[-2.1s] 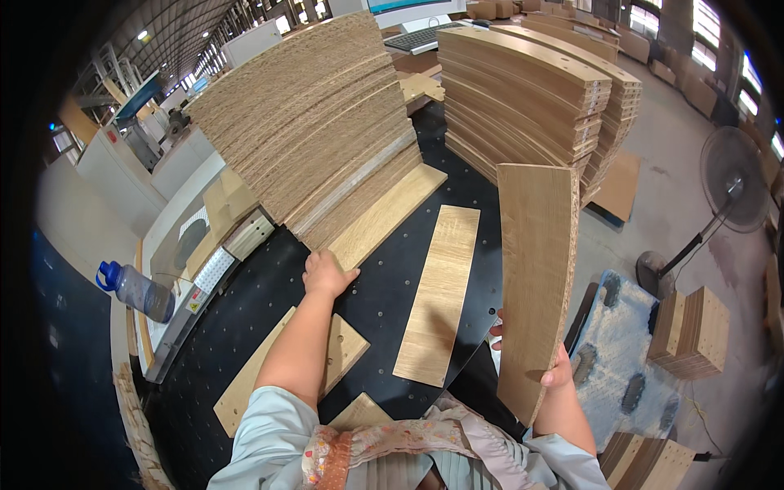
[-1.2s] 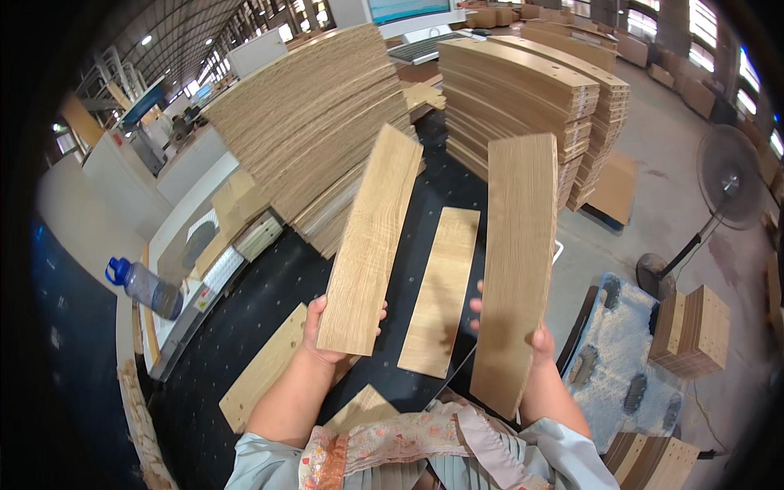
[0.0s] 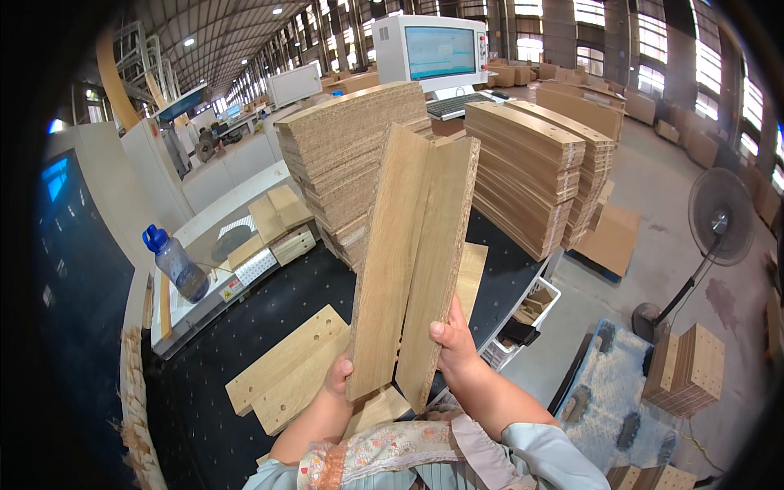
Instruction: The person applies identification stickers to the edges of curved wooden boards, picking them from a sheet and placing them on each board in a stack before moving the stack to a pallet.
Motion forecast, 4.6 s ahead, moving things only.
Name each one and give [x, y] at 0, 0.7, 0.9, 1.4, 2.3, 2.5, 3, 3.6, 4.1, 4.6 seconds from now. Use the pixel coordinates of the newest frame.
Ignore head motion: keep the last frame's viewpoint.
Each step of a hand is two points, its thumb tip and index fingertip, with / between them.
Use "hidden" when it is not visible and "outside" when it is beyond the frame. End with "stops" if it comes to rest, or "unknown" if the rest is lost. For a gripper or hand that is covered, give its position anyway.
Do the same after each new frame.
plain wooden board: [439, 269] [374, 272] [297, 294] [232, 341] [195, 348] [190, 353] [194, 354] [198, 357] [176, 365] [176, 365]
plain wooden board: [387, 260] [362, 274] [279, 299] [217, 329] [191, 344] [186, 349] [190, 350] [194, 353] [173, 361] [173, 361]
plain light oak board: [468, 284] [468, 284] [468, 284] [468, 284] [468, 284] [468, 284] [468, 284] [468, 284] [468, 284] [459, 311]
plain light oak board: [377, 412] [377, 412] [377, 412] [377, 412] [377, 412] [377, 412] [377, 412] [377, 412] [377, 412] [349, 438]
left hand: [349, 363]/[385, 333] [378, 396]/[362, 324] [296, 365]/[288, 292] [239, 355]/[224, 306] [208, 340]/[204, 340] [200, 340]/[194, 344] [208, 340]/[198, 353] [206, 346]/[206, 347] [196, 361]/[201, 353] [350, 469]/[330, 432]
right hand: [434, 327]/[429, 277] [366, 350]/[380, 273] [325, 373]/[322, 296] [335, 359]/[318, 317] [568, 333]/[564, 324] [566, 338]/[562, 331] [526, 324]/[527, 327] [504, 334]/[521, 328] [480, 326]/[484, 311] [432, 335]/[442, 309]

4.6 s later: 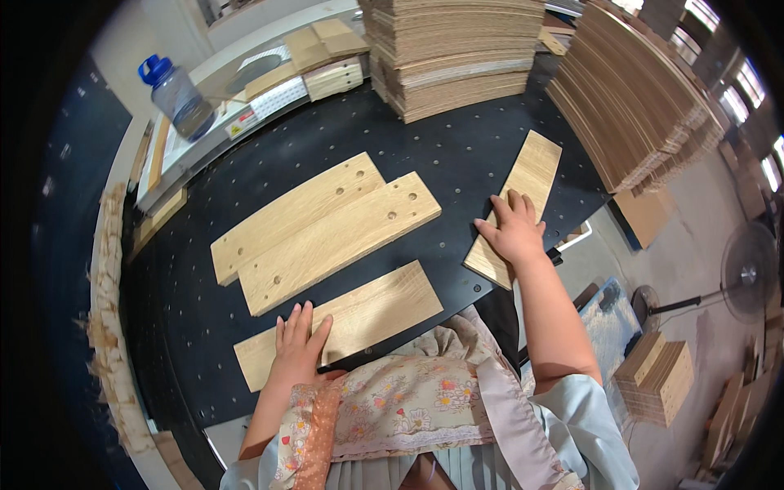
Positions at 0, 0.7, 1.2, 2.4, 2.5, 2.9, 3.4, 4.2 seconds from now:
plain light oak board: [517, 208] [515, 222] [494, 243] [434, 193] [418, 197] [385, 200] [400, 210] [390, 224]
plain light oak board: [343, 322] [379, 297] [419, 223] [356, 206] [352, 206] [346, 209] [358, 217] [353, 225]
left hand: [343, 371]/[328, 321] [369, 341]/[359, 294] [397, 275]/[384, 228] [319, 201]/[381, 193] [316, 196]/[373, 184] [317, 185]/[347, 174] [336, 222]/[331, 200] [324, 220]/[326, 211]
right hand: [480, 225]/[497, 199] [534, 276]/[522, 281] [486, 314]/[480, 300] [453, 319]/[448, 293] [451, 317]/[443, 292] [435, 312]/[427, 288] [436, 313]/[427, 293] [422, 313]/[409, 295]

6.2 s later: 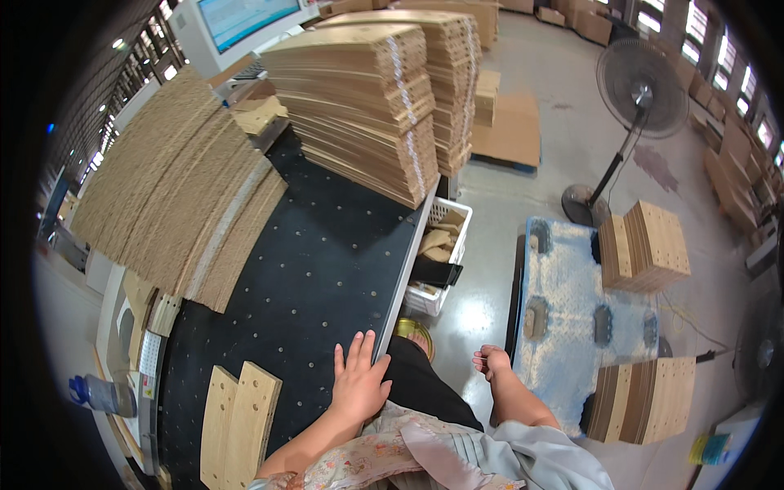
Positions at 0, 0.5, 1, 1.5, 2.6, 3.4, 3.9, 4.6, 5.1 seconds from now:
left hand: [388, 385]/[387, 360] [374, 380]/[366, 345] [342, 408]/[322, 381] [367, 428]/[351, 387] [370, 422]/[350, 382] [297, 375]/[292, 352] [351, 309]/[346, 256] [385, 317]/[376, 274] [397, 310]/[386, 272]
right hand: [481, 349]/[480, 346] [446, 299]/[443, 292] [355, 344]/[354, 311] [359, 336]/[354, 305] [361, 329]/[351, 315] [517, 427]/[520, 423] [476, 475]/[482, 480] [535, 414]/[539, 414] [507, 334]/[508, 330]

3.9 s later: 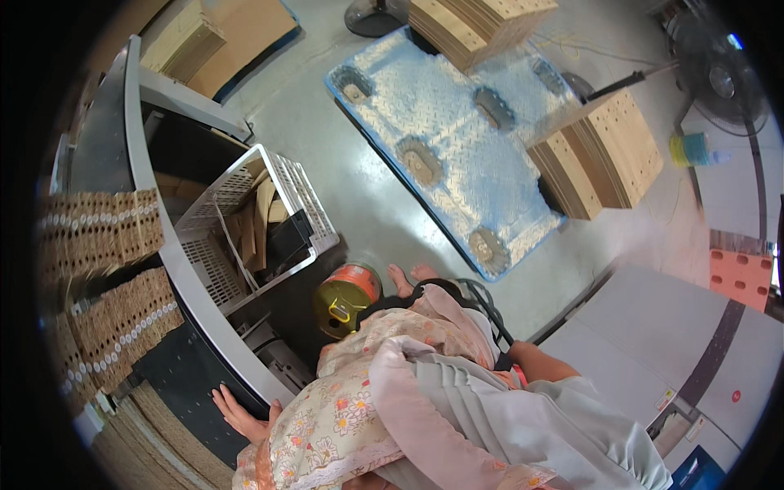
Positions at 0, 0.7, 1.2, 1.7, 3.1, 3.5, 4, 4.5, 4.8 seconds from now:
stack of drilled wooden boards with stickers: [83, 349] [83, 349] [83, 349] [83, 349] [61, 304] [64, 320] [70, 332] [83, 316] [313, 224]
left hand: [271, 403]/[219, 382] [291, 396]/[244, 378] [288, 387]/[245, 372] [229, 390]/[209, 388] unknown
right hand: [505, 356]/[515, 350] [504, 267]/[508, 260] [404, 229]/[402, 219] [376, 201]/[371, 196] [68, 315]/[91, 286] [53, 297]/[79, 305] unknown

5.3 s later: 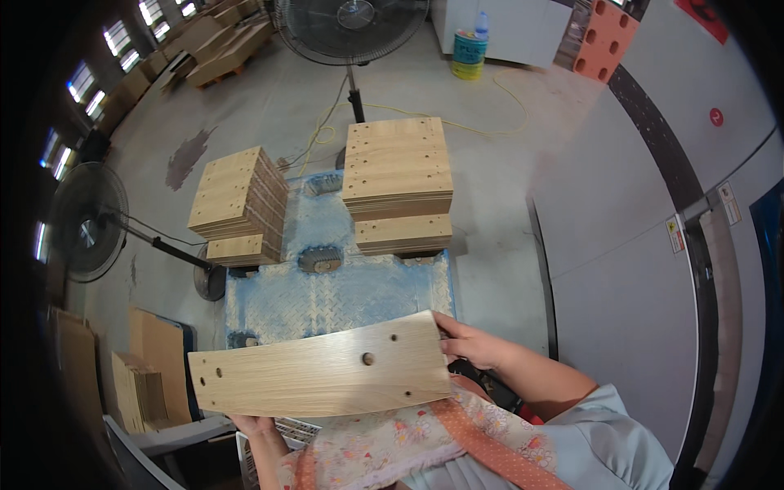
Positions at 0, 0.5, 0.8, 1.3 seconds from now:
stack of drilled wooden boards with stickers: [321, 370] [376, 357] [388, 335] [401, 265]
left hand: [221, 389]/[234, 370] [265, 333]/[281, 321] [286, 300]/[303, 292] [324, 254]/[336, 249]

